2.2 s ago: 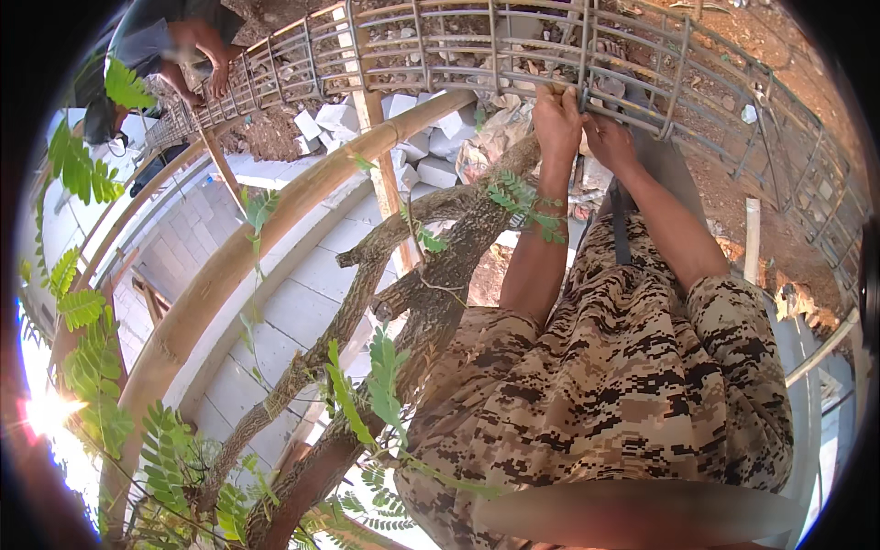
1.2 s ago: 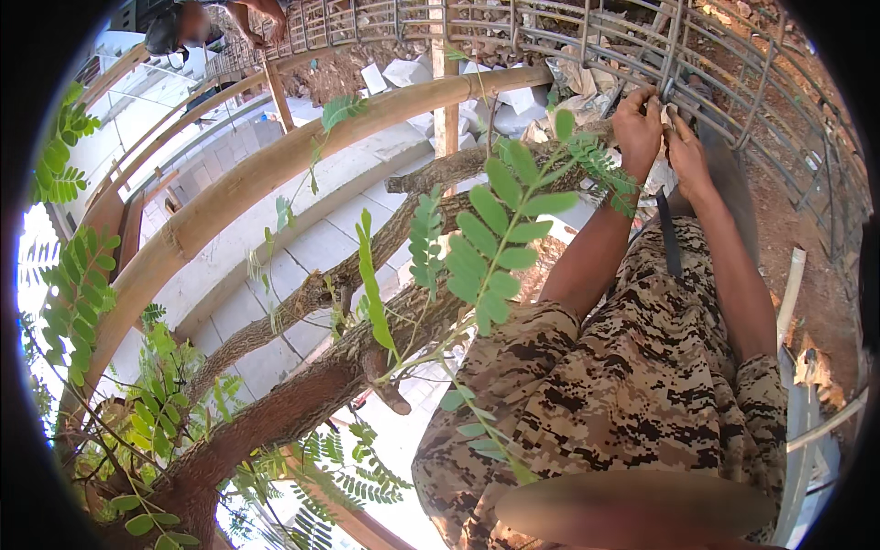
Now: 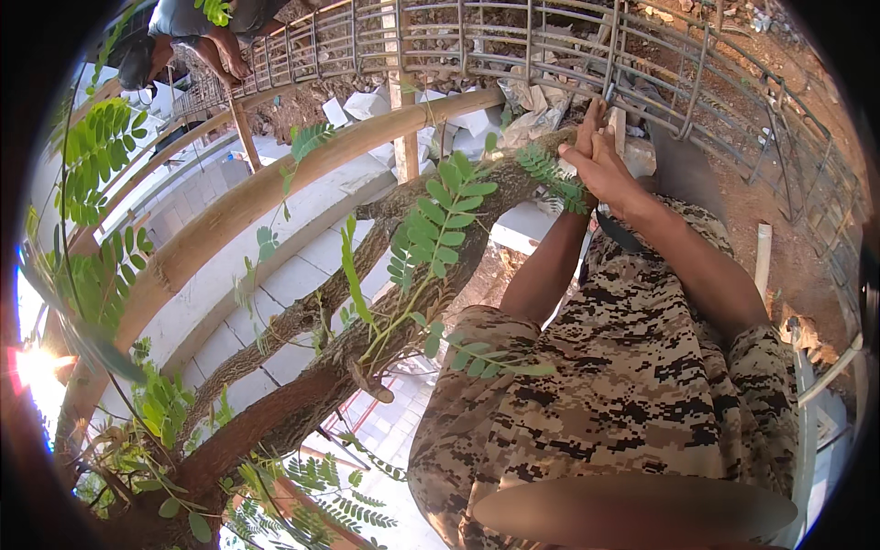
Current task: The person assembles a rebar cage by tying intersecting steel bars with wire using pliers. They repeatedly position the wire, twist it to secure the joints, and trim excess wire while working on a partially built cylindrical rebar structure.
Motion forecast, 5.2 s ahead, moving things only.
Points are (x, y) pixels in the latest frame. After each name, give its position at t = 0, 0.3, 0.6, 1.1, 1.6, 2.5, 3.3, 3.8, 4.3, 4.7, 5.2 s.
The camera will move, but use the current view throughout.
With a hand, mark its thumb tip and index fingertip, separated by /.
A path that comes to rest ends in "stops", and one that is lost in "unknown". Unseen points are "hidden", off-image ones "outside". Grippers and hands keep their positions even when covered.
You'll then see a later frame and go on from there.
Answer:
long steel pliers: (778, 144) (778, 144) (778, 144) (778, 144) (778, 144) (778, 144) (671, 150) (643, 157) (649, 152) (632, 169) (638, 170)
thin tie wire: (605, 107) (617, 110) (598, 111) (595, 112) (596, 100) (598, 81) (584, 98) (589, 103) (593, 101) (599, 105) (607, 99)
left hand: (611, 135)/(595, 103) (611, 127)/(587, 96) (593, 126)/(574, 97) (599, 116)/(607, 123) (620, 111)/(623, 117) (588, 83)/(605, 100) (585, 108)/(585, 119) (587, 117)/(580, 119) (595, 114)/(586, 115) (609, 120)/(591, 129) (617, 112)/(613, 126)
right hand: (564, 143)/(597, 121) (580, 159)/(612, 128) (594, 165)/(610, 149) (539, 149)/(567, 149) (538, 56)/(548, 63) (759, 136)/(777, 117) (652, 152)/(651, 147) (634, 160)/(633, 161) (625, 143)/(625, 143) (605, 180)/(603, 172) (604, 158)/(593, 178)

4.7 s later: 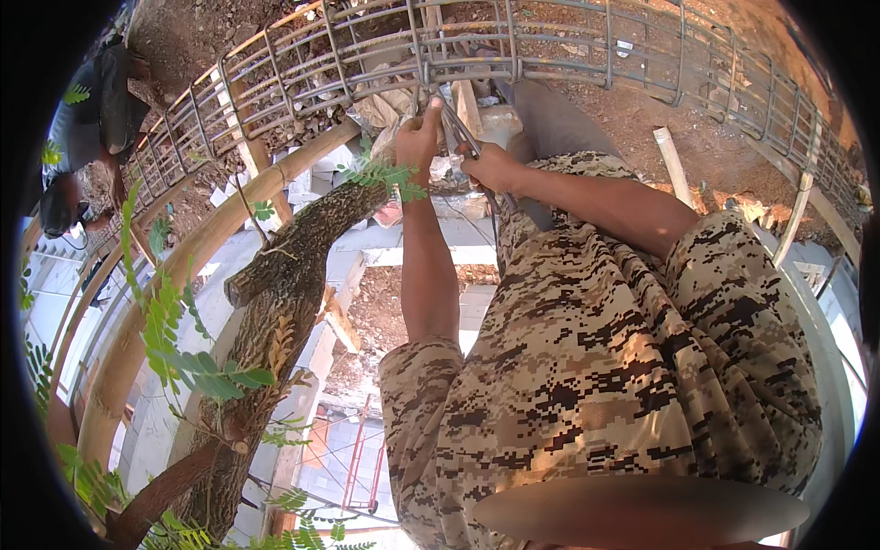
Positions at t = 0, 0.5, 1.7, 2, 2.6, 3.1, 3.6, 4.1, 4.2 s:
long steel pliers: (467, 142) (455, 134) (444, 146) (438, 165) (474, 144) (497, 134) (501, 127) (516, 131) (524, 128)
left hand: (441, 102)/(432, 120) (440, 89)/(442, 105) (431, 95)/(448, 116) (438, 111)/(430, 123) (450, 88)/(443, 116) (451, 96)/(451, 109) (432, 83)/(458, 99) (455, 84)/(462, 102) (454, 82)/(464, 103)
right hand: (462, 167)/(460, 159) (439, 146)/(436, 173) (434, 164)/(431, 183) (465, 180)/(472, 187) (434, 183)/(444, 188) (454, 160)/(456, 183) (442, 162)/(452, 175) (469, 183)/(486, 167) (464, 181)/(474, 174)

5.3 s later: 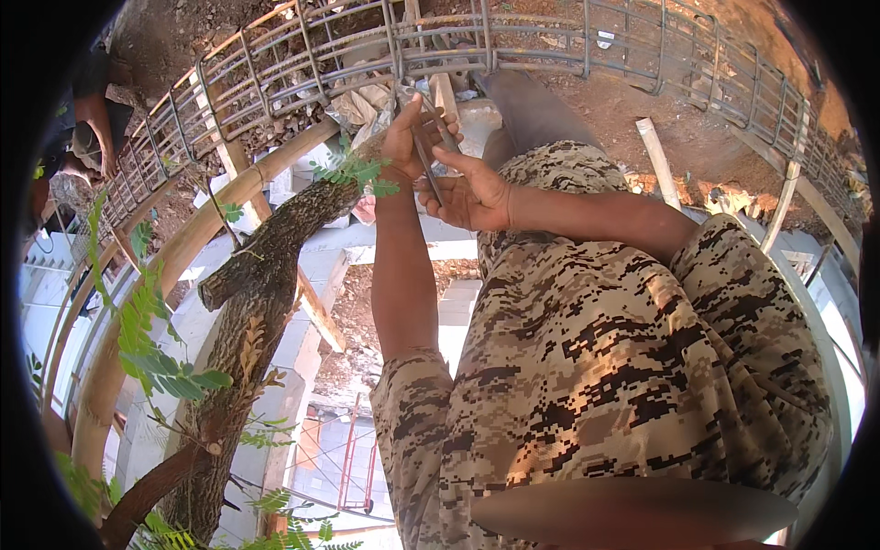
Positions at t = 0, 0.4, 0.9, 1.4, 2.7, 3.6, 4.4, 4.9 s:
long steel pliers: (430, 144) (437, 153) (428, 144) (447, 143) (507, 99) (603, 34) (619, 26) (619, 26)
thin tie wire: hidden hidden hidden hidden (465, 133) (414, 224) (457, 104) (505, 63)
left hand: (421, 98)/(440, 115) (439, 116)/(425, 135) (428, 126)/(403, 138) (446, 122)/(445, 134) (470, 139)/(467, 133) (421, 226)/(426, 218) (462, 129)/(469, 122) (510, 92)/(514, 142)
right hand: (435, 150)/(426, 189) (431, 191)/(436, 195) (449, 165)/(428, 193) (447, 198)/(453, 187) (508, 95)/(486, 98) (603, 9)/(596, 12) (486, 70)/(465, 67) outside

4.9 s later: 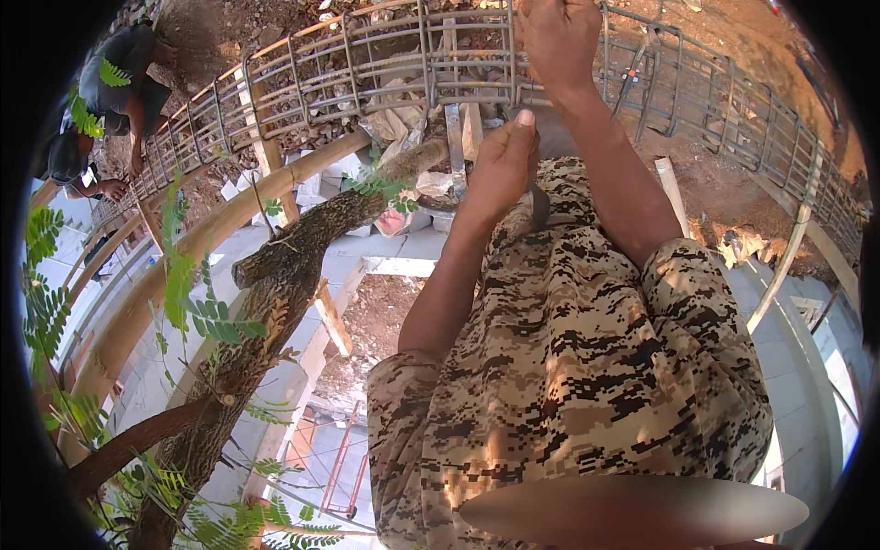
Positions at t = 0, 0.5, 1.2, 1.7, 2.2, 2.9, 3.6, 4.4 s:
thin tie wire: (523, 82) (442, 1) (284, 36) (241, 46) (234, 50) (240, 26) outside (234, 7)
left hand: (525, 109)/(523, 151) (456, 30)/(461, 68) (287, 66)/(299, 80) (225, 58)/(231, 62) (212, 58)/(215, 64) (226, 23)/(227, 31) outside/(214, 3) (233, 1)/(235, 8)
right hand: outside outside outside (263, 20)/(259, 32) (256, 33)/(255, 42) (261, 23)/(258, 32) outside (223, 8)/(231, 3)

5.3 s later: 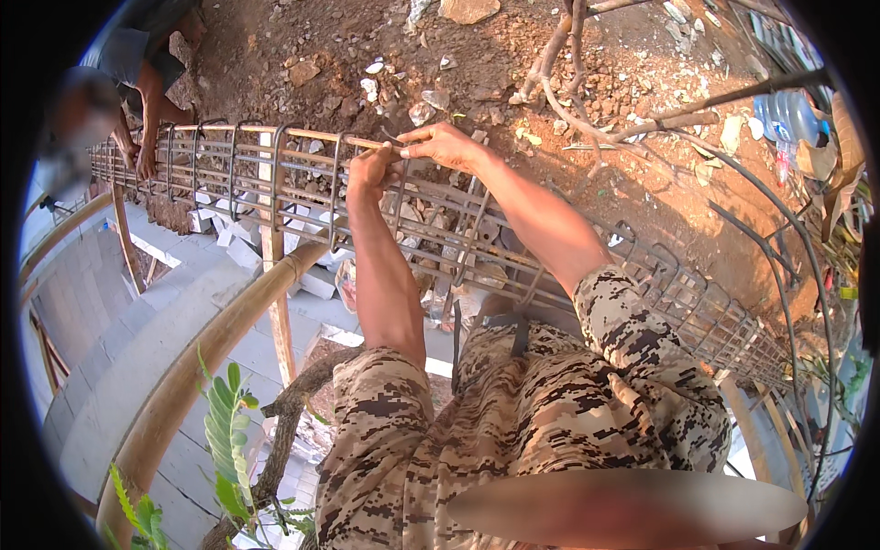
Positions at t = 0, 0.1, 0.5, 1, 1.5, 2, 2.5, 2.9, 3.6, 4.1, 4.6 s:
thin tie wire: (396, 147) (398, 139) (396, 153) (349, 188) (378, 152) (418, 137) (423, 144) (401, 137) (378, 128) (370, 159) (348, 156)
left hand: (391, 141)/(397, 152) (394, 135)/(401, 148) (393, 161)/(393, 164) (343, 202)/(344, 190) (374, 154)/(369, 159) (406, 140)/(403, 139) (416, 153)/(410, 154) (410, 150)/(399, 148) (392, 142)/(387, 132) (386, 169)/(366, 167) (369, 163)/(356, 164)
right hand: (404, 154)/(400, 141) (406, 147)/(402, 137) (404, 153)/(405, 156) (351, 185)/(357, 190) (386, 150)/(383, 150) (433, 139)/(428, 137) (437, 139)/(434, 136) (421, 138)/(402, 133) (405, 147)/(400, 148) (369, 146)/(367, 149) (340, 155)/(335, 149)

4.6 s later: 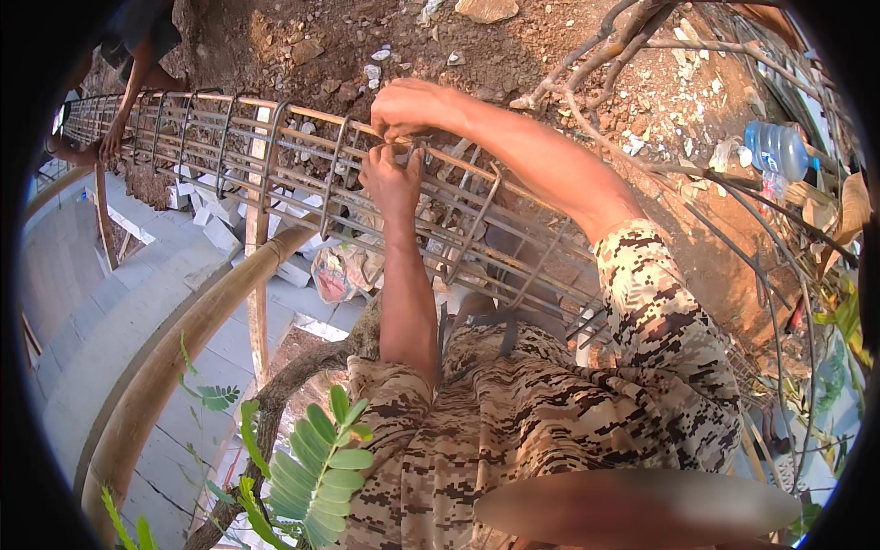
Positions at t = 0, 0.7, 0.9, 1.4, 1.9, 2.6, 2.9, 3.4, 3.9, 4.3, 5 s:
long steel pliers: hidden hidden (622, 318) (622, 318) (591, 281) (390, 153) (392, 155) (389, 143) (422, 179) (418, 142) (473, 178)
thin tie wire: (399, 142) (439, 136) (452, 172) hidden hidden hidden hidden hidden hidden hidden hidden
left hand: (420, 154)/(403, 152) (424, 137)/(421, 133) (449, 153)/(442, 145) (507, 212)/(479, 210) (433, 261)/(414, 249) (332, 264)/(343, 262) (319, 269)/(324, 263) (307, 271)/(314, 267) (401, 270)/(364, 245) (388, 247)/(367, 216) (470, 278)/(463, 242)
right hand: (392, 139)/(386, 131) (457, 140)/(456, 136) (463, 221)/(455, 213) (630, 340)/(652, 344) (561, 355)/(558, 341) (356, 214)/(352, 198) (362, 223)/(350, 207) (324, 227)/(321, 217) (387, 274)/(391, 261) (367, 231)/(353, 214) (493, 283)/(490, 267)

